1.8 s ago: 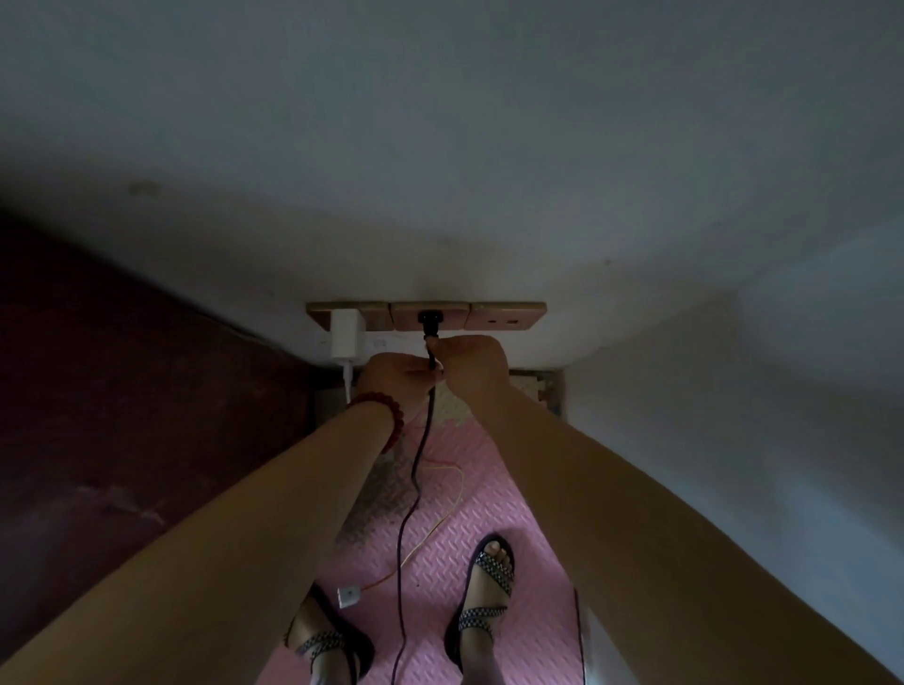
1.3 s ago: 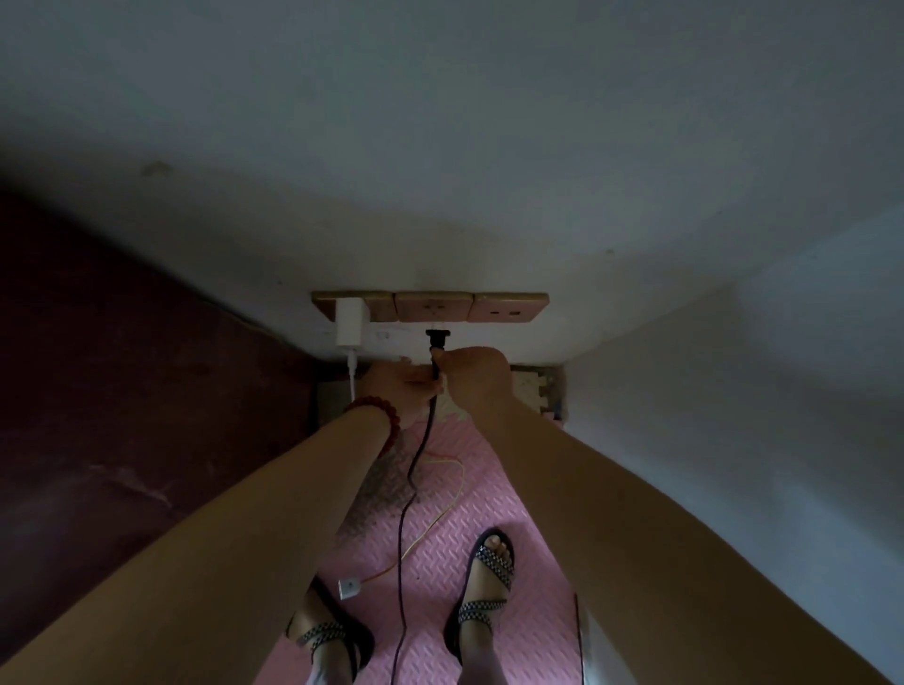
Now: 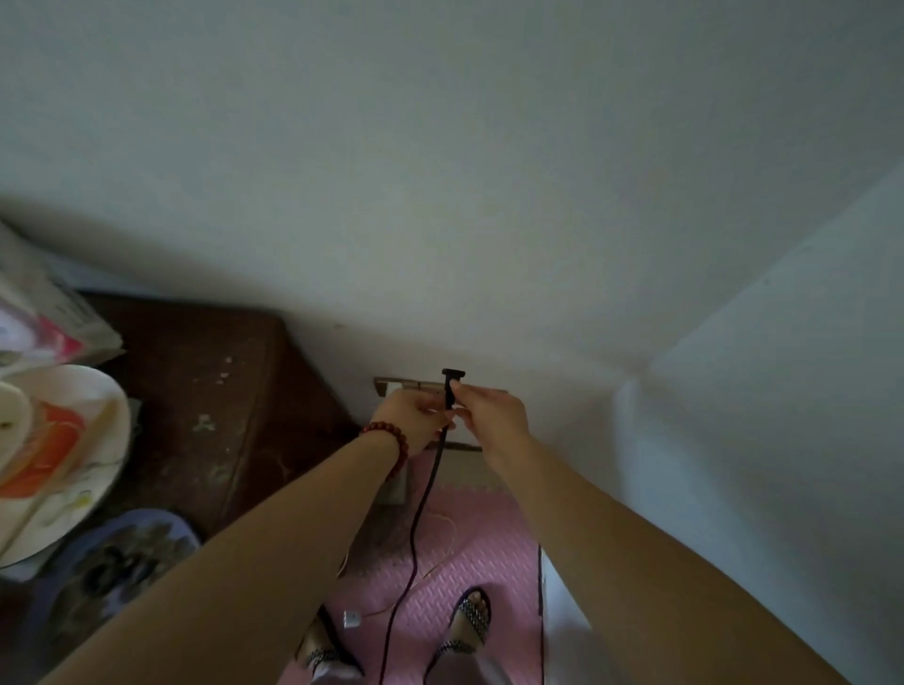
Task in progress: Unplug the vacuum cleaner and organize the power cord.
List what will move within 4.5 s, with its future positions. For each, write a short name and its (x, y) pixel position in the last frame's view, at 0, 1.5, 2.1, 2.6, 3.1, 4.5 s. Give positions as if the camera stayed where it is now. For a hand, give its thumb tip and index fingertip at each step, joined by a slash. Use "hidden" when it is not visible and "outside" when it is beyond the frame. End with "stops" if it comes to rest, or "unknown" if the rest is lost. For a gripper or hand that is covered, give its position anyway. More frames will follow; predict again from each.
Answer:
black power cord with plug: (425, 497) (249, 659) outside hidden hidden hidden
left hand: (447, 415)/(451, 412) (310, 458)/(328, 459) outside unknown
right hand: (446, 382)/(450, 389) (304, 484)/(306, 481) outside unknown

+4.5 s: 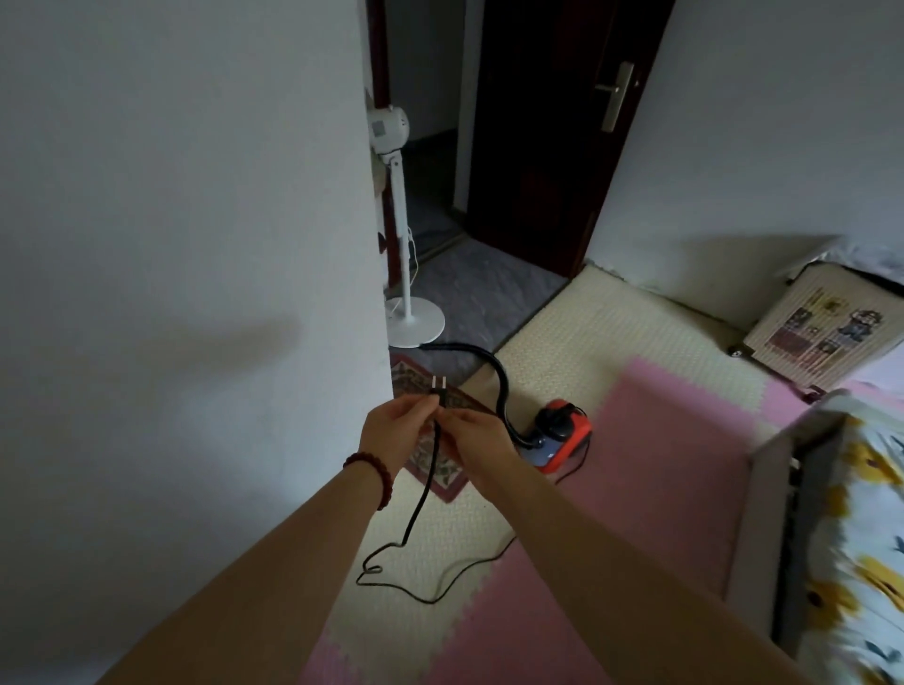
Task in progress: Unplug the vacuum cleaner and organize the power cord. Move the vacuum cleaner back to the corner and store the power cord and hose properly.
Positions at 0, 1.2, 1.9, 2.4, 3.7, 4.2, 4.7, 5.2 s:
black power cord with plug: (408, 534) (694, 422) (674, 362) (689, 346) (677, 319) (626, 259) (623, 263) (604, 311)
left hand: (436, 395)/(441, 401) (716, 381)/(736, 372) (713, 320)/(709, 311) (720, 303)/(713, 311) (644, 265)/(640, 275) (629, 253)/(623, 259) (623, 259)/(618, 262) (599, 315)/(592, 321)
right hand: (437, 419)/(431, 430) (701, 381)/(706, 387) (702, 314)/(704, 316) (713, 299)/(715, 303) (645, 265)/(639, 271) (630, 253)/(627, 259) (625, 258)/(619, 266) (613, 301)/(609, 307)

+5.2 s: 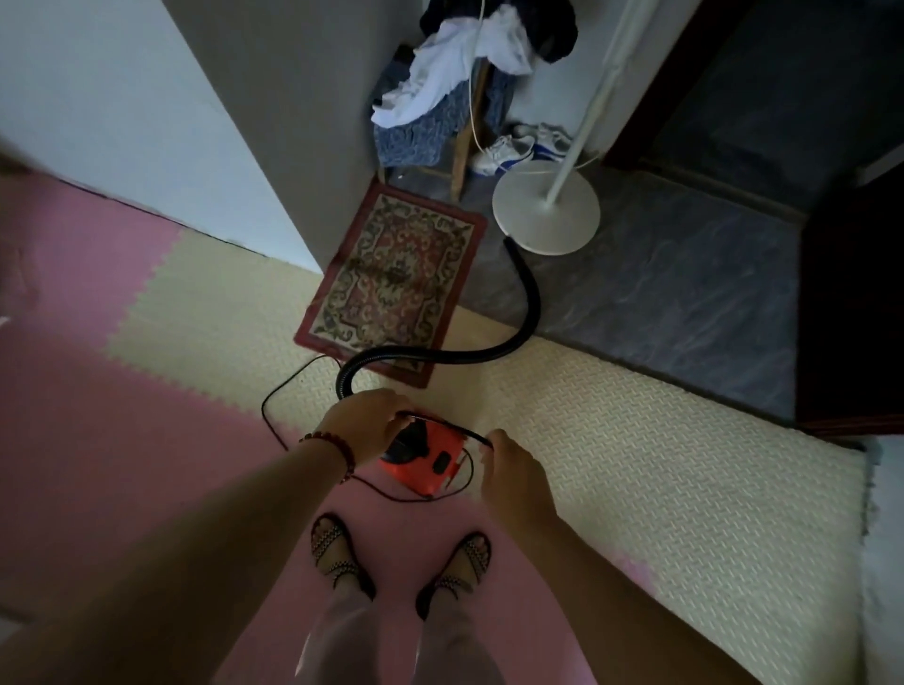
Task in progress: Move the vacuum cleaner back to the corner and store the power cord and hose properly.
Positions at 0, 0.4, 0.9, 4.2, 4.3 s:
black power cord with plug: (449, 425) (425, 456) (301, 447) (373, 441) (380, 444)
red and black vacuum cleaner with hose: (421, 453) (421, 453) (421, 453) (464, 463) (470, 462)
left hand: (411, 411)/(414, 403) (399, 438)/(409, 434) (384, 435)/(402, 424) unknown
right hand: (483, 443)/(483, 440) (436, 471)/(447, 456) (414, 445)/(418, 456) (485, 461)/(491, 467) (496, 462)/(503, 472)

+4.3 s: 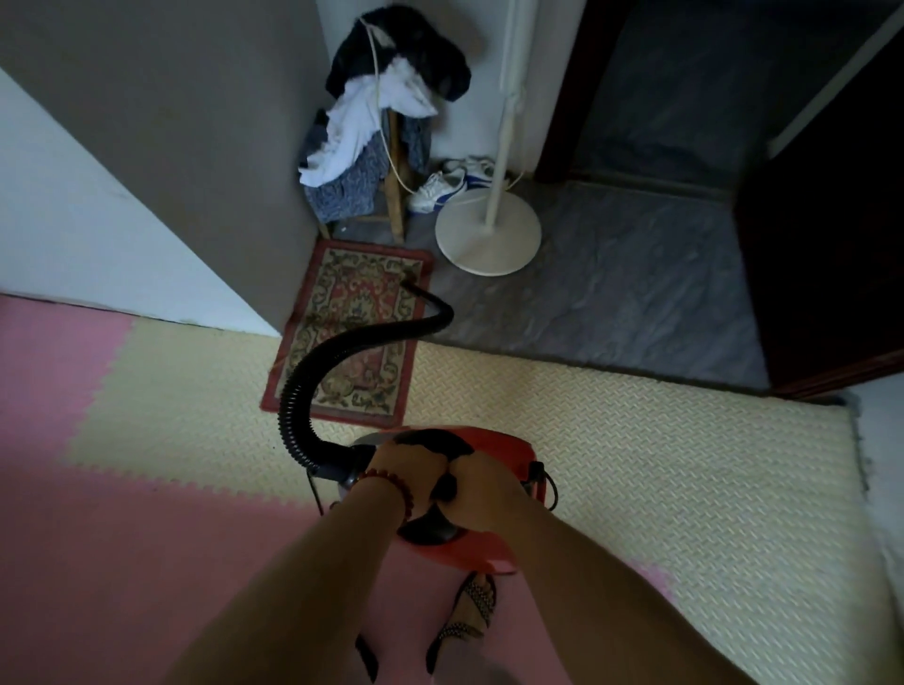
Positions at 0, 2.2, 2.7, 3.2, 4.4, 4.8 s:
black power cord with plug: (316, 497) outside outside outside hidden hidden
red and black vacuum cleaner with hose: (444, 497) outside outside outside hidden hidden
right hand: (440, 492)/(451, 501) outside outside unknown

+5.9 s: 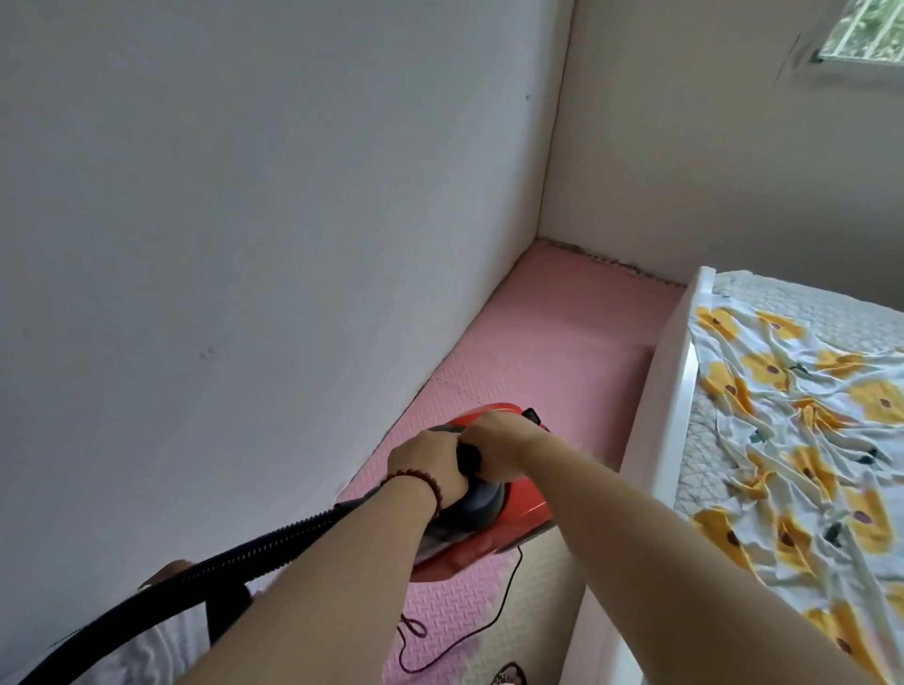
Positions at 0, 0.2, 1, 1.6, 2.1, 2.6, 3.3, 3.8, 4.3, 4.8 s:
black power cord with plug: (455, 644) (511, 564) (576, 374) (606, 282) (626, 236) (605, 200) (559, 147) (534, 161) (576, 105) (562, 126)
red and black vacuum cleaner with hose: (477, 497) (522, 459) (582, 312) (612, 245) (647, 204) (634, 171) (557, 149) (555, 139) (570, 137) (566, 150)
left hand: (466, 460)/(469, 445) (513, 420)/(512, 413) (574, 283)/(576, 283) (606, 219)/(609, 222) (629, 181)/(624, 172) (609, 143)/(604, 143) (540, 120)/(537, 123) (557, 122)/(549, 119) (565, 124)/(556, 122) (557, 137)/(547, 135)
right hand: (470, 461)/(473, 461) (516, 426)/(516, 428) (587, 286)/(583, 289) (621, 226)/(619, 230) (655, 193)/(655, 193) (636, 156)/(640, 157) (580, 120)/(572, 126) (561, 115)/(551, 125) (569, 111)/(565, 121) (567, 114)/(567, 115)

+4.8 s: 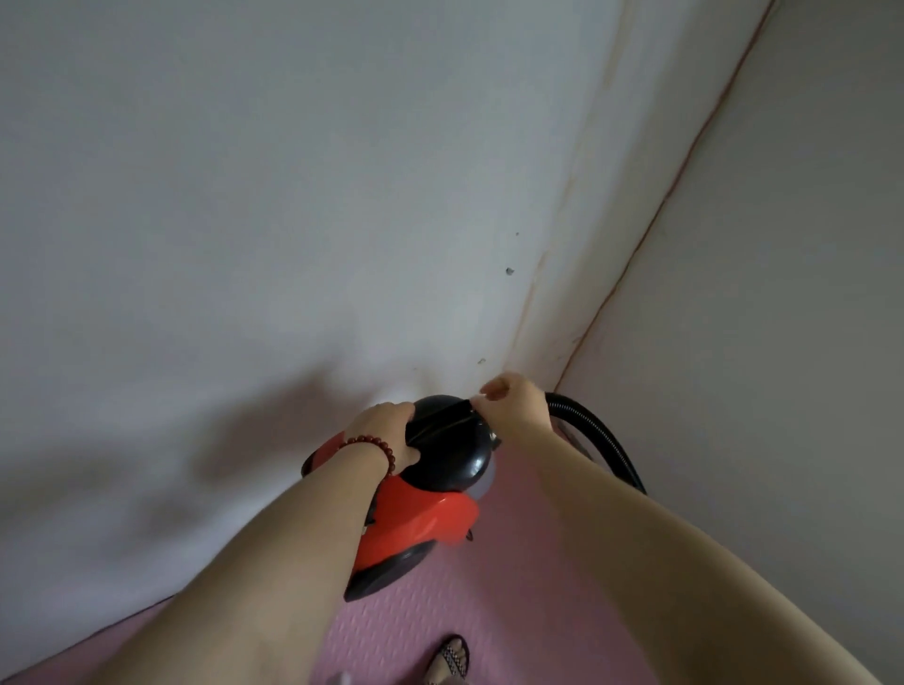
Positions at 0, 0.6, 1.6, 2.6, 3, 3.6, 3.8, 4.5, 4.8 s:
black power cord with plug: (449, 421) (344, 600) (383, 463) (414, 561) (422, 559) (412, 573) (410, 577) (422, 464) (419, 466)
red and black vacuum cleaner with hose: (417, 487) (252, 559) (384, 500) (412, 503) (425, 504) stops
left hand: (413, 446)/(412, 420) (220, 526)/(223, 502) (363, 474)/(371, 447) (409, 490)/(410, 483) (419, 491)/(419, 486) (416, 498)/(415, 481) (405, 489)/(407, 484) (409, 476)/(413, 470) (418, 465)/(415, 469)
right hand: (475, 400)/(480, 396) (286, 494)/(270, 476) (410, 453)/(391, 449) (434, 477)/(423, 474) (441, 479)/(432, 477) (433, 485)/(428, 483) (423, 489)/(414, 485) (434, 462)/(429, 458) (423, 467)/(418, 464)

